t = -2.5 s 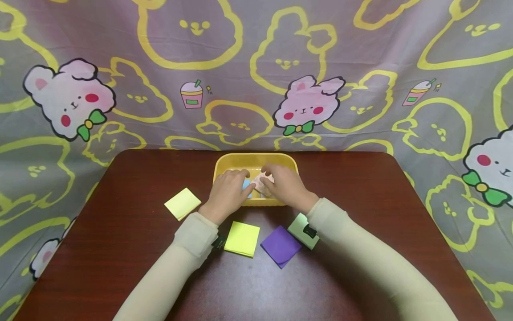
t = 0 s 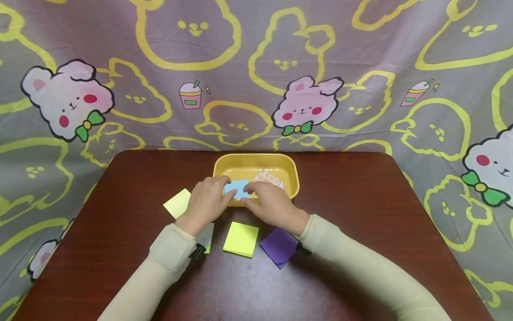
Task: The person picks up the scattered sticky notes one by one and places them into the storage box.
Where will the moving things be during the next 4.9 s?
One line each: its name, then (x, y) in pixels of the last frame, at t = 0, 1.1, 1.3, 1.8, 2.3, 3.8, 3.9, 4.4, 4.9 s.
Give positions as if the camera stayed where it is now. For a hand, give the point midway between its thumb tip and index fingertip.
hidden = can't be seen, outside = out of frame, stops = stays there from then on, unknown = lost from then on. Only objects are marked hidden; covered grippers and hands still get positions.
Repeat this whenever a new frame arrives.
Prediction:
left hand: (233, 188) (214, 185) (210, 185) (204, 187) (197, 189) (185, 199) (185, 200) (184, 199) (181, 191)
right hand: (242, 196) (234, 203) (231, 207) (228, 211) (224, 218) (219, 224) stops

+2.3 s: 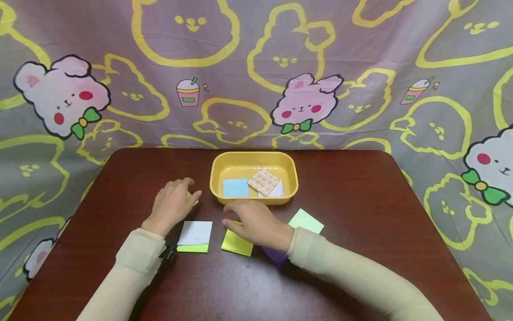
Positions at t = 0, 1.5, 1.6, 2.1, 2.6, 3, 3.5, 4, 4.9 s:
pale yellow sticky note pad: hidden (182, 203) (181, 203) (181, 202) (182, 201) (181, 201) (178, 199) (176, 194) (180, 186)
left hand: (195, 188) (183, 198) (183, 199) (182, 198) (179, 190) (177, 187) (173, 184) (170, 181) (174, 172)
right hand: (223, 217) (217, 223) (217, 223) (215, 224) (214, 222) (212, 219) (209, 215) (205, 212) (201, 204)

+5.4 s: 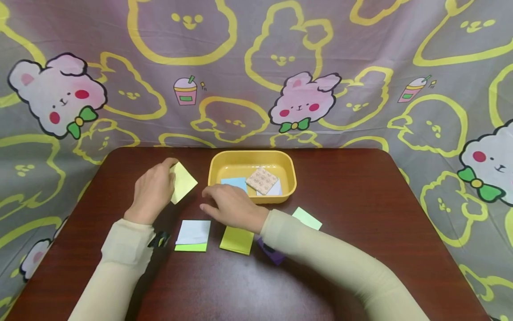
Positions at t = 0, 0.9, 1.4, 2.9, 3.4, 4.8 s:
pale yellow sticky note pad: (180, 182) (190, 178) (199, 175) (224, 170) (233, 174) (242, 176)
left hand: (173, 167) (184, 163) (194, 161) (222, 156) (234, 160) (245, 164)
right hand: (201, 202) (214, 194) (221, 191) (234, 181) (239, 181) (241, 181)

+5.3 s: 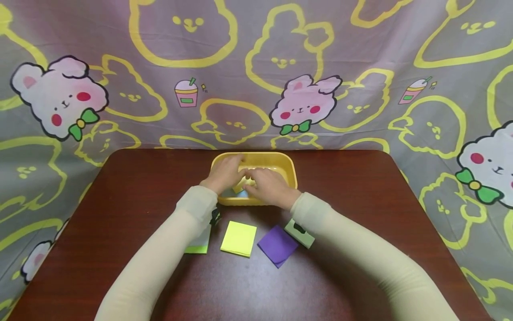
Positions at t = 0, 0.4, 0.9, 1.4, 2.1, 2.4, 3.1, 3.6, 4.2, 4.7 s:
left hand: (246, 164) (244, 165) (242, 168) (242, 170) (246, 175) (246, 176) (248, 182) (254, 189) (261, 195) (270, 203)
right hand: (243, 183) (246, 183) (248, 181) (251, 180) (252, 184) (253, 185) (260, 190) (263, 192) (272, 195) (285, 198)

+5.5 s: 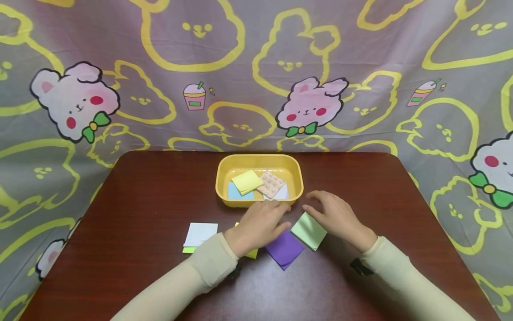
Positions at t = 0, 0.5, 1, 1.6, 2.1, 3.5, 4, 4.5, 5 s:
light green sticky note pad: (309, 230) (309, 230) (309, 231) (309, 231) (309, 231) (320, 219) (323, 215) (325, 211) (325, 207)
left hand: (290, 218) (292, 225) (293, 231) (291, 230) (291, 229) (300, 228) (302, 227) (305, 223) (304, 220)
right hand: (305, 203) (306, 217) (307, 222) (307, 224) (308, 226) (320, 209) (323, 205) (325, 200) (326, 196)

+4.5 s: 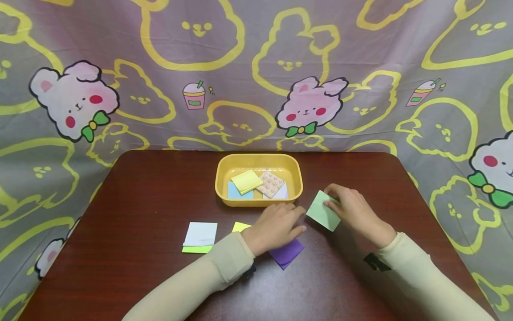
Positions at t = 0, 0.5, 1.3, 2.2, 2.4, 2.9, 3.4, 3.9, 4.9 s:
light green sticky note pad: (325, 210) (325, 207) (324, 202) (321, 196) (320, 194) (316, 191) (310, 189) (306, 187) (298, 181)
left hand: (304, 222) (304, 219) (302, 213) (296, 204) (295, 201) (290, 197) (287, 195) (282, 192) (276, 186)
right hand: (325, 200) (325, 196) (324, 191) (321, 185) (320, 184) (315, 181) (310, 179) (305, 177) (298, 170)

